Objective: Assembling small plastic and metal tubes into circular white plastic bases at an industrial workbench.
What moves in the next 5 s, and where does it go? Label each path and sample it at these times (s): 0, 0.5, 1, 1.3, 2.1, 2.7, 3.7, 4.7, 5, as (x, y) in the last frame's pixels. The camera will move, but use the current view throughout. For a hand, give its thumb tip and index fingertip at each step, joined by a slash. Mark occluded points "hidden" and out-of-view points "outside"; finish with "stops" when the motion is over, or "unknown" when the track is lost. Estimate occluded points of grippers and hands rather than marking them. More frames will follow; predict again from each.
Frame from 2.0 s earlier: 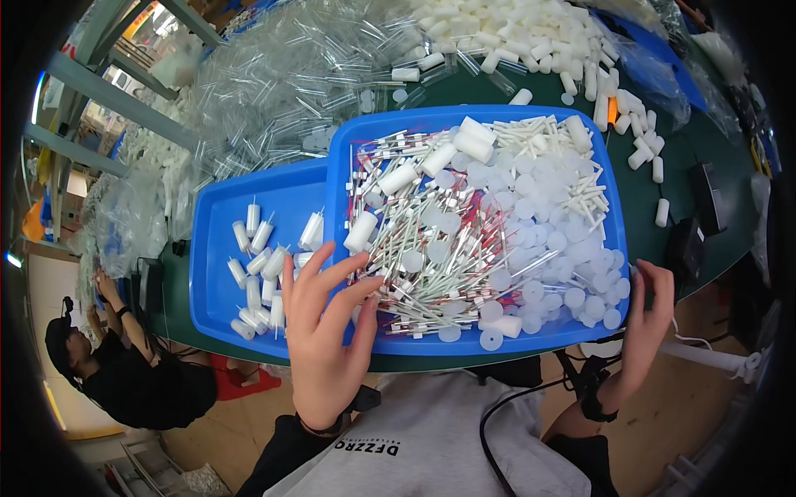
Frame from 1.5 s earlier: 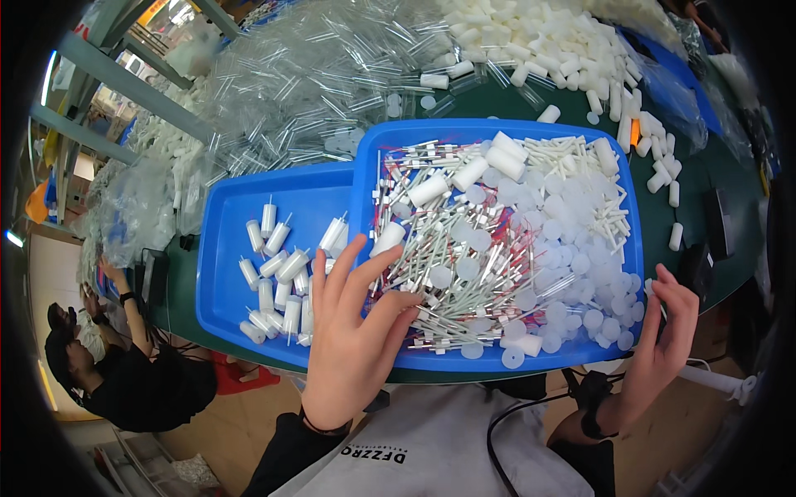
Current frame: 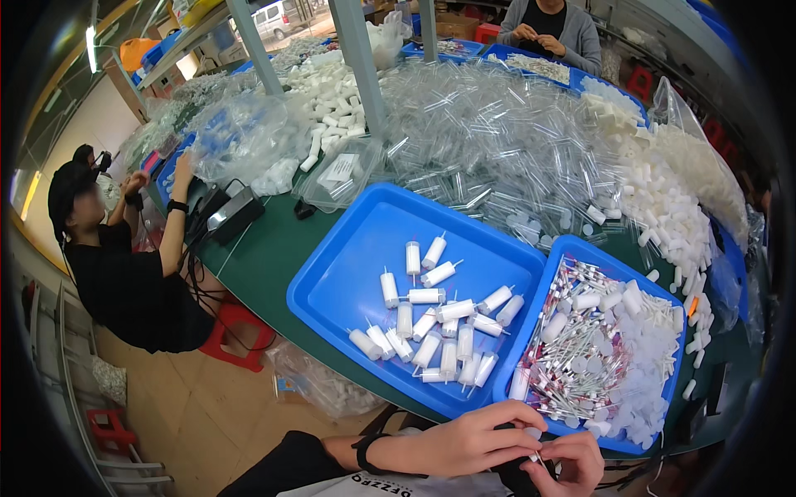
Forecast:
round white plastic base: (532, 435) (519, 467) (515, 472) (543, 471) outside outside (523, 493) outside outside
thin metal tube with white collar and red wires: (537, 458) (529, 495) outside outside outside outside outside outside outside
left hand: (519, 456)/(532, 442) (507, 484)/(515, 478) (505, 488)/(518, 484) (532, 483)/(543, 480) outside outside outside/(527, 488) outside/(526, 496) outside/(528, 495)
right hand: (527, 466)/(547, 449) (517, 495)/(530, 489) outside/(525, 490) (532, 494)/(551, 487) outside outside outside outside outside

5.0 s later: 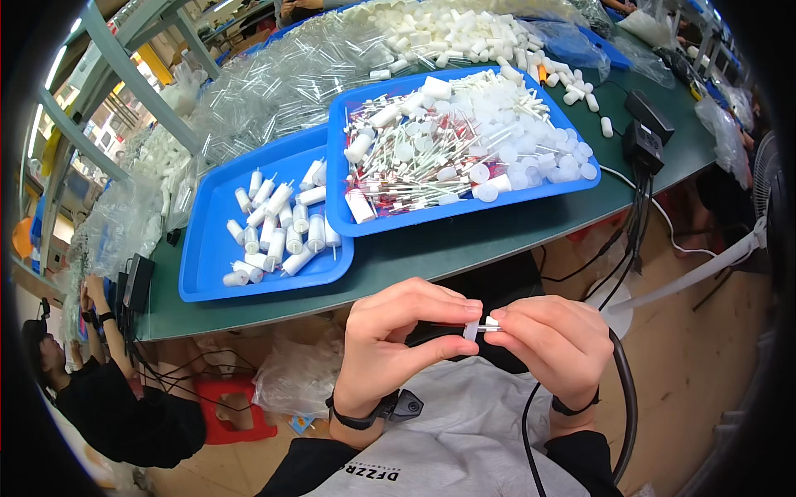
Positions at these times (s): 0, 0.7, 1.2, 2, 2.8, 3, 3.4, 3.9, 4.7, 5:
round white plastic base: (471, 329) (469, 358) (421, 289) (390, 281) (408, 288) (435, 308) (442, 313) (452, 321) (452, 322) (450, 302)
thin metal tube with white collar and red wires: (494, 326) (482, 353) (456, 282) (426, 272) (447, 284) (464, 307) (466, 320) (482, 328) (471, 324) (469, 302)
short white sleeve tube: hidden hidden hidden (556, 153) (490, 283) (476, 307) (478, 323) (491, 330) (481, 325) (478, 303)
left hand: (472, 348)/(472, 309) (474, 375)/(471, 343) (425, 304)/(419, 275) (398, 293)/(386, 262) (413, 301)/(410, 267) (433, 325)/(430, 282) (444, 335)/(435, 289) (453, 343)/(450, 305) (452, 342)/(447, 309) (448, 324)/(433, 266)
right hand: (487, 335)/(503, 317) (484, 367)/(488, 354) (540, 118)/(546, 117) (547, 164)/(545, 152) (503, 289)/(503, 275) (488, 315)/(489, 299) (488, 327)/(491, 317) (493, 336)/(498, 323) (497, 337)/(494, 323) (500, 307)/(493, 292)

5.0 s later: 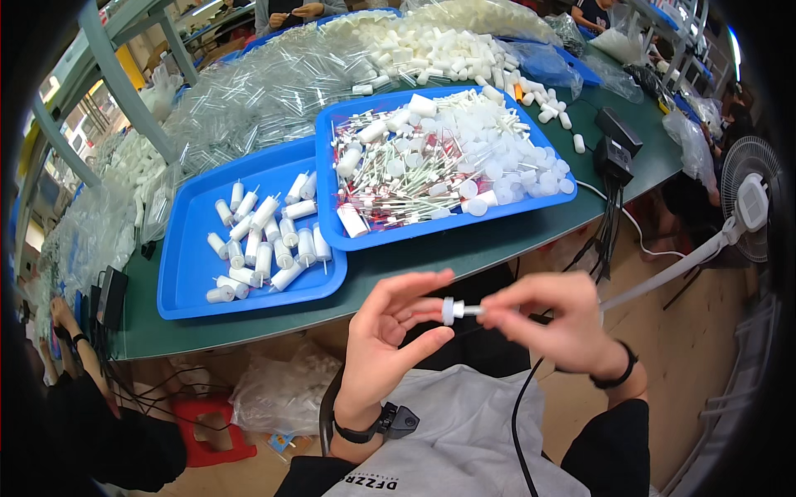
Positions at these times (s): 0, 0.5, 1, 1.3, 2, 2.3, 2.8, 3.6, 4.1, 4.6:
blue tray of mixed parts: (442, 165) (437, 165) (449, 179) (449, 183) (447, 184) (444, 182) (451, 179) (452, 178) (453, 182) (467, 188)
round white plastic base: (448, 311) (470, 97) hidden hidden hidden hidden hidden hidden hidden hidden
thin metal tube with white collar and red wires: (466, 309) (488, 95) hidden hidden hidden (473, 92) hidden hidden hidden hidden
left hand: (446, 332)/(430, 278) (437, 237)/(424, 227) (454, 261)/(442, 259) (459, 270)/(446, 265) (459, 276)/(447, 271) (455, 277)/(441, 270) (448, 275)/(435, 267) (378, 290)/(369, 282) (350, 260)/(344, 261) (384, 282)/(360, 280)
right hand: (496, 312)/(488, 299) (506, 86)/(499, 94) (426, 72)/(427, 77) (413, 109)/(409, 113) (443, 109)/(436, 116) (483, 92)/(478, 96) (548, 148)/(547, 150) (548, 131)/(549, 132) (567, 165)/(553, 176) (585, 163)/(570, 165)

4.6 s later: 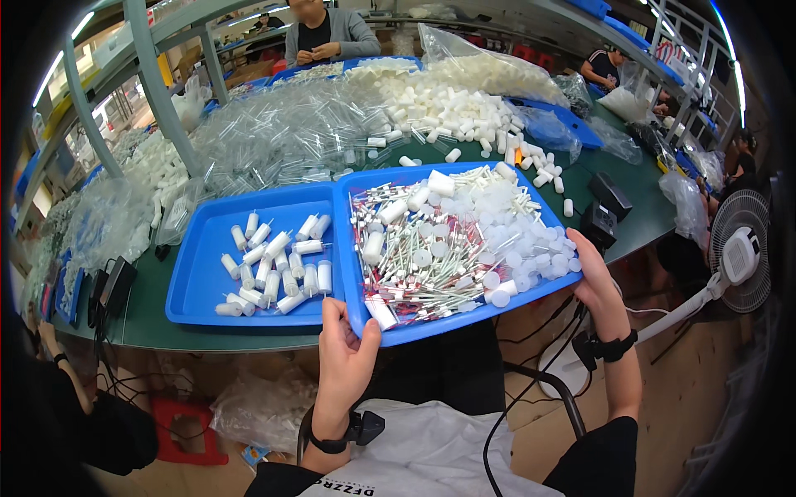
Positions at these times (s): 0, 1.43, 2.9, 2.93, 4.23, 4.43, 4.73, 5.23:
blue tray of mixed parts: (454, 248) (234, 250) (313, 247) (312, 248) (337, 257) (348, 253) (344, 262) (367, 280)
blue tray of disc-and-rod assemblies: hidden (431, 233) (530, 182) (536, 184) (537, 177) stops
small white tube: hidden hidden (492, 266) (492, 266) (492, 266) (487, 262) (469, 193) hidden
left hand: (373, 320)/(352, 316) (182, 379)/(171, 329) (249, 372)/(242, 319) (249, 372)/(243, 319) (300, 372)/(285, 321) (307, 367)/(295, 316) (302, 371)/(293, 319) (369, 390)/(326, 341)
right hand: (567, 230)/(554, 231) (516, 195)/(516, 190) (584, 217)/(571, 226) (583, 219)/(570, 228) (502, 256)/(520, 258) (490, 266)/(503, 264) (477, 205)/(486, 205) (492, 298)/(478, 321)

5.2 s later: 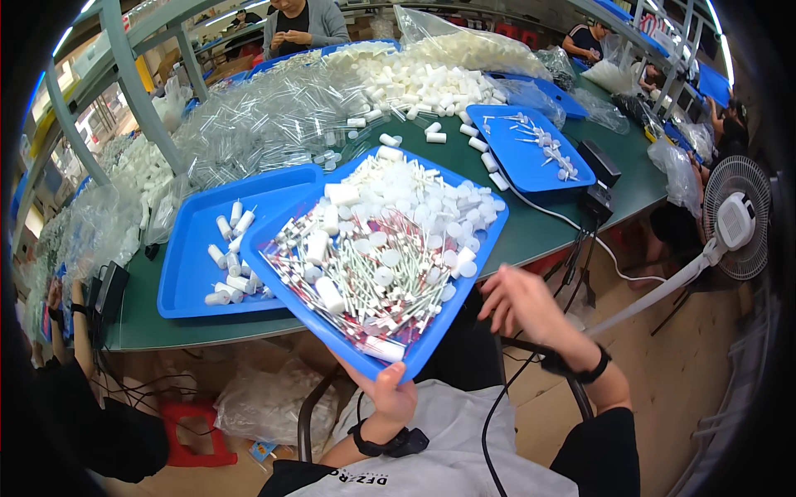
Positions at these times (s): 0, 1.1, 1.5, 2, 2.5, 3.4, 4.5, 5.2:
blue tray of mixed parts: (377, 258) (430, 222) (439, 221) stops
thin metal tube with white collar and red wires: hidden hidden hidden hidden (518, 235) (525, 273) (528, 355) (505, 354)
left hand: (391, 368)/(342, 323) (504, 370)/(466, 297) (489, 360)/(501, 315) (407, 227)/(405, 233) (395, 205)/(382, 197) (418, 196)/(422, 181) (492, 369)/(486, 325) (480, 374)/(488, 338)
right hand: (502, 266)/(490, 290) (520, 236)/(506, 248) (525, 244)/(522, 234) (513, 260)/(507, 253) (514, 244)/(515, 235) (526, 282)/(523, 268) (520, 355)/(527, 338) (514, 359)/(514, 337)

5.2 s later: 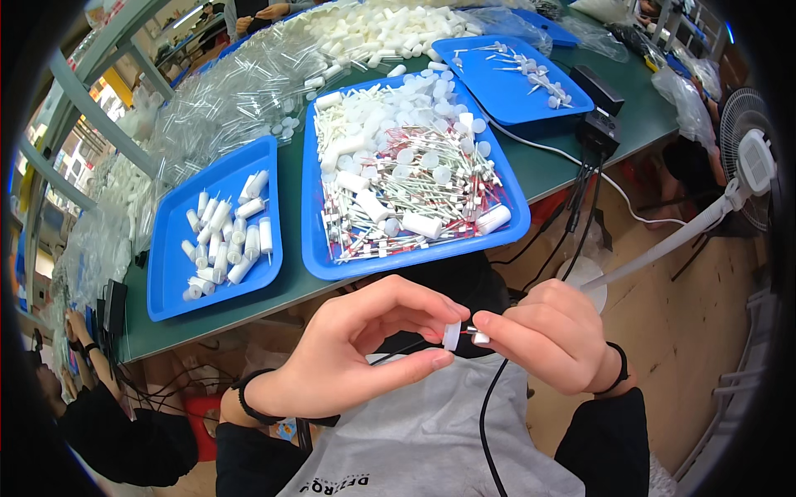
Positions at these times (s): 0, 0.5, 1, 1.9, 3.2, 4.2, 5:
thin metal tube with white collar and red wires: (480, 335) (474, 339) hidden hidden (500, 280) (470, 283) (467, 290)
round white plastic base: (451, 334) (455, 344) (449, 356) (497, 248) (536, 242) (485, 272) (491, 271)
short white sleeve tube: hidden hidden hidden hidden (476, 306) (460, 290) (462, 293)
left hand: (442, 366)/(447, 318) (443, 363)/(450, 330) (437, 359)/(441, 328) (356, 213)/(356, 206) (467, 317)/(469, 307) (456, 300)/(454, 284) (460, 301)/(453, 279)
right hand: (496, 340)/(487, 314) (466, 347)/(486, 327) (464, 349)/(460, 384) (505, 269)/(486, 257) (513, 281)/(511, 258) (492, 286)/(466, 260) (478, 281)/(492, 285)

